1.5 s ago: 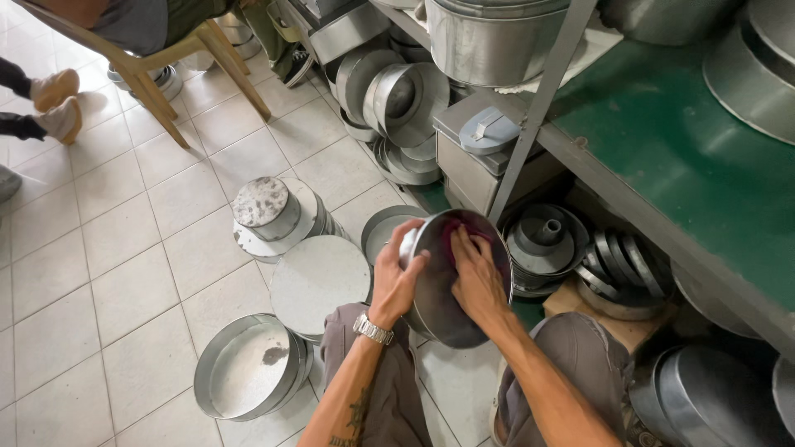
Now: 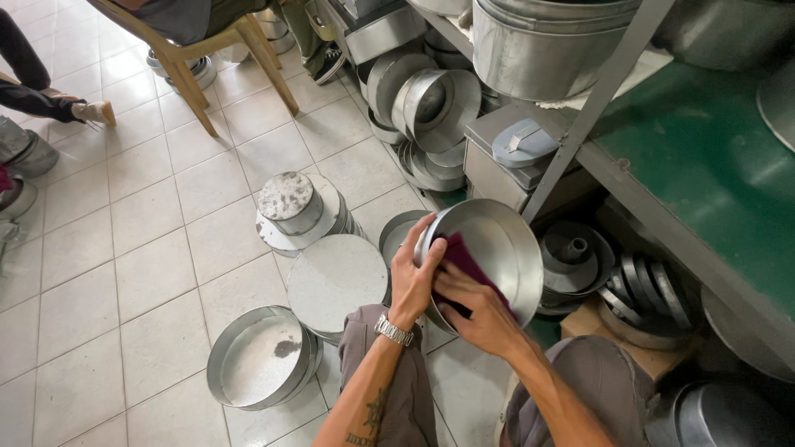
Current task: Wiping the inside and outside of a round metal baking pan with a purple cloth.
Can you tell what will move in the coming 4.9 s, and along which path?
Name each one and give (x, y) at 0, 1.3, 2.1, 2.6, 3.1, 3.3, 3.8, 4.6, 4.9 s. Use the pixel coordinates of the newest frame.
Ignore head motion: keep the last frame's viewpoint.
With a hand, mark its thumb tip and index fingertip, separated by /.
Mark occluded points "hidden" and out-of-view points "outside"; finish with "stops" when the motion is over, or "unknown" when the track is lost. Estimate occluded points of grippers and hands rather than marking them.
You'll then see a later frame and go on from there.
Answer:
round metal baking pan: (479, 266) (453, 253) (460, 301) (462, 295) (452, 297) (456, 282) (466, 298) (455, 298) (453, 304)
purple cloth: (467, 266) (452, 326) (537, 262) (549, 267) (529, 267) (518, 272) (553, 273) (486, 291) (477, 292)
left hand: (447, 239)/(436, 210) (409, 231)/(401, 209) (456, 269)/(447, 284) (452, 269)/(452, 279) (458, 258)/(464, 265) (456, 273)/(457, 276) (448, 261)/(450, 274) (452, 258)/(442, 278) (455, 255)/(438, 279)
right hand: (436, 304)/(419, 278) (447, 339)/(426, 300) (564, 253)/(560, 254) (561, 250)/(566, 243) (542, 250)/(546, 239) (516, 268)/(518, 250) (560, 244)/(570, 239) (501, 283)/(479, 250) (494, 293)/(469, 269)

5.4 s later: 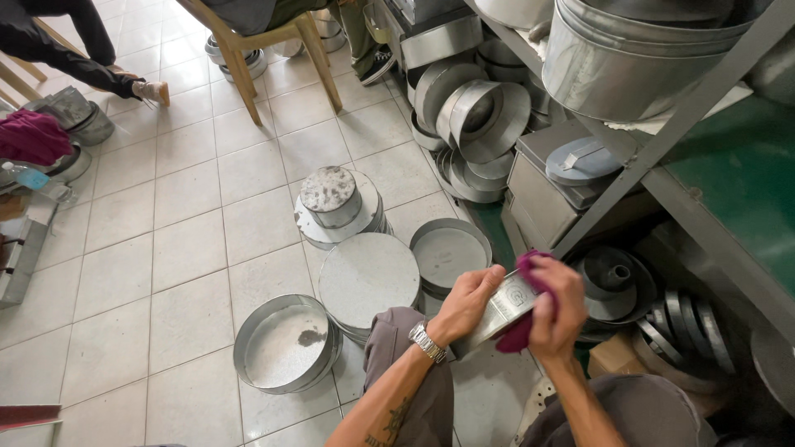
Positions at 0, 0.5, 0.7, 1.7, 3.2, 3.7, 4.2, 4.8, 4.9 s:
round metal baking pan: (502, 310) (504, 311) (509, 311) (500, 309) (512, 305) (526, 294) (511, 308) (504, 316) (509, 323)
purple cloth: (524, 298) (522, 280) (526, 284) (532, 267) (552, 251) (549, 306) (555, 263) (537, 272) (533, 264)
left hand: (501, 266)/(480, 292) (509, 287)/(519, 285) (503, 277)/(512, 295) (485, 279)/(491, 294) (476, 275)/(478, 294) (486, 282)/(479, 308) (479, 271)/(478, 296) (495, 274)/(494, 301) (494, 277)/(496, 301)
right hand: (546, 295)/(532, 272) (521, 299)/(510, 269) (545, 295)/(524, 268) (538, 301)/(514, 271) (560, 275)/(538, 235) (592, 268)/(570, 265) (558, 286)/(545, 262) (560, 278)/(538, 252) (525, 294)/(509, 273)

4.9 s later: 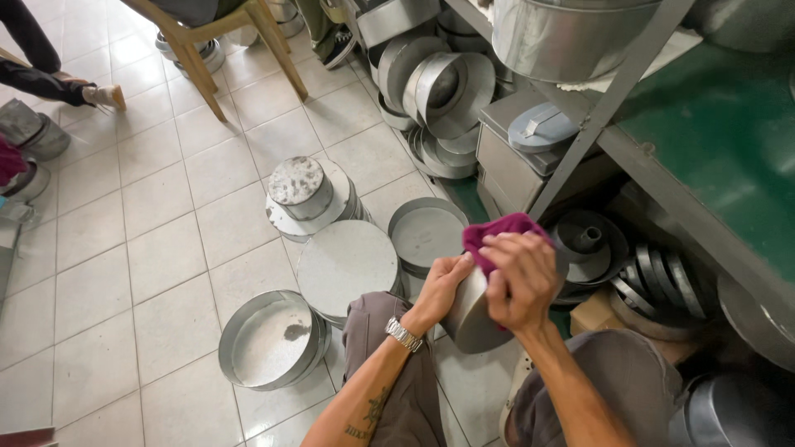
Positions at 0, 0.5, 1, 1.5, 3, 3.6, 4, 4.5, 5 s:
round metal baking pan: (484, 298) (503, 265) (464, 231) (438, 228) (456, 247) (476, 266) (492, 274) (475, 272) (472, 246)
purple cloth: (499, 238) (530, 277) (464, 250) (476, 239) (458, 298) (541, 265) (496, 249) (483, 261) (462, 339)
left hand: (469, 254)/(474, 278) (461, 269)/(475, 272) (417, 236)/(430, 247) (380, 230)/(399, 233) (444, 241)/(416, 206) (449, 238)/(436, 205) (457, 239)/(447, 211) (453, 270)/(449, 215) (448, 251)/(431, 210)
right hand: (493, 269)/(478, 249) (561, 234)/(551, 242) (452, 296)/(440, 273) (496, 263)/(480, 233) (443, 308)/(449, 302) (544, 252)/(548, 231) (489, 281)/(493, 251) (496, 286)/(485, 263) (443, 325)/(432, 299)

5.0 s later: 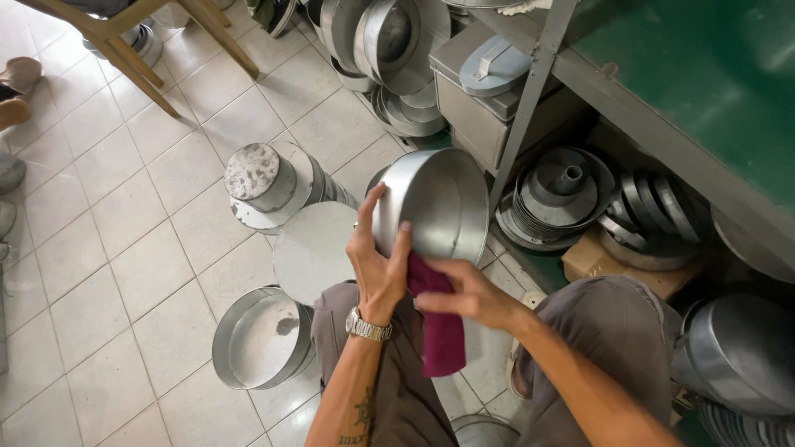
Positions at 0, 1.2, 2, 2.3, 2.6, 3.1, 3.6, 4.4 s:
round metal baking pan: (431, 217) (437, 243) (438, 255) (448, 245) (436, 257) (438, 256) (469, 241) (470, 248)
purple cloth: (437, 317) (470, 224) (458, 214) (487, 238) (451, 237) (456, 221) (502, 209) (500, 249)
left hand: (406, 227)/(381, 185) (404, 219)/(402, 253) (418, 227)/(427, 250) (410, 250)/(428, 234) (412, 221)/(431, 240) (418, 219)/(426, 245) (451, 227)/(465, 225) (430, 248)/(452, 231)
right hand: (415, 306)/(401, 280) (486, 225)/(471, 192) (474, 238)/(450, 212) (496, 227)/(503, 194) (451, 260)/(422, 249) (459, 252)/(431, 230) (503, 233)/(507, 186) (533, 204)/(508, 191)

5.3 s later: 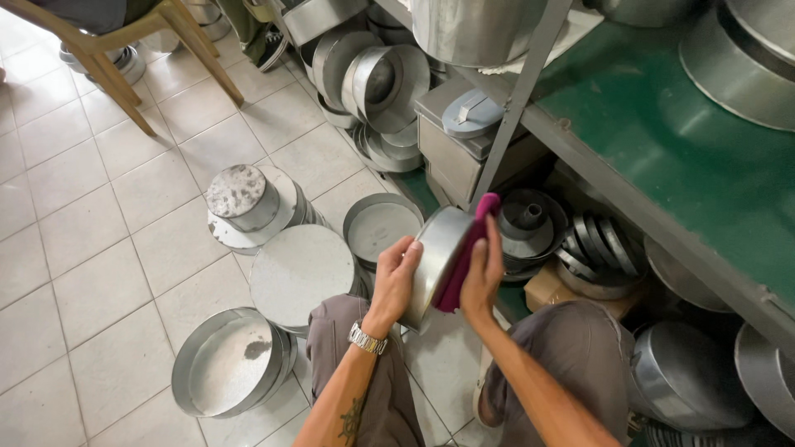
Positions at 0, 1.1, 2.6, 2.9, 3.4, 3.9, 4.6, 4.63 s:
round metal baking pan: (437, 264) (464, 260) (429, 302) (432, 295) (444, 257) (453, 255) stops
purple cloth: (466, 255) (485, 270) (445, 243) (504, 296) (484, 294) (472, 278) (473, 275) (468, 280)
left hand: (412, 246)/(423, 258) (437, 263)/(431, 286) (429, 262)/(437, 287) (413, 258)/(400, 287) (414, 252)/(406, 222) (439, 292)/(421, 221) (442, 293)/(424, 237) (442, 290)/(423, 234)
right hand: (483, 238)/(490, 214) (512, 202)/(495, 217) (461, 264)/(435, 247) (475, 252)/(466, 269) (450, 272)/(448, 237) (477, 249)/(478, 230) (480, 249)/(482, 252) (471, 253)/(473, 255)

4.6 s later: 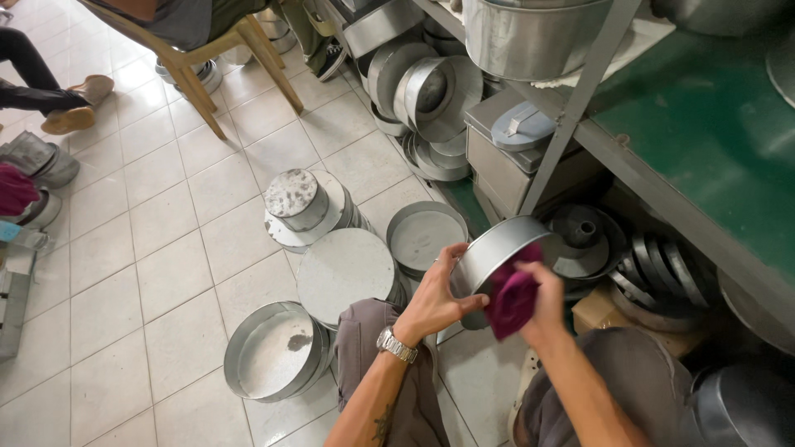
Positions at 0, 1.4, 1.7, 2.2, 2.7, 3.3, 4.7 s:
purple cloth: (512, 296) (519, 290) (504, 302) (531, 285) (514, 284) (530, 278) (520, 275)
left hand: (484, 304)/(468, 246) (474, 305)/(473, 240) (474, 297)/(470, 231) (475, 306)/(476, 244) (477, 301)/(470, 228) (465, 300)/(471, 238) (466, 293)/(462, 237)
right hand: (517, 268)/(519, 270) (527, 251)/(529, 246) (493, 272)/(499, 260) (544, 246)/(546, 244) (515, 256)/(518, 249) (549, 238)/(548, 240) (540, 245)/(539, 238)

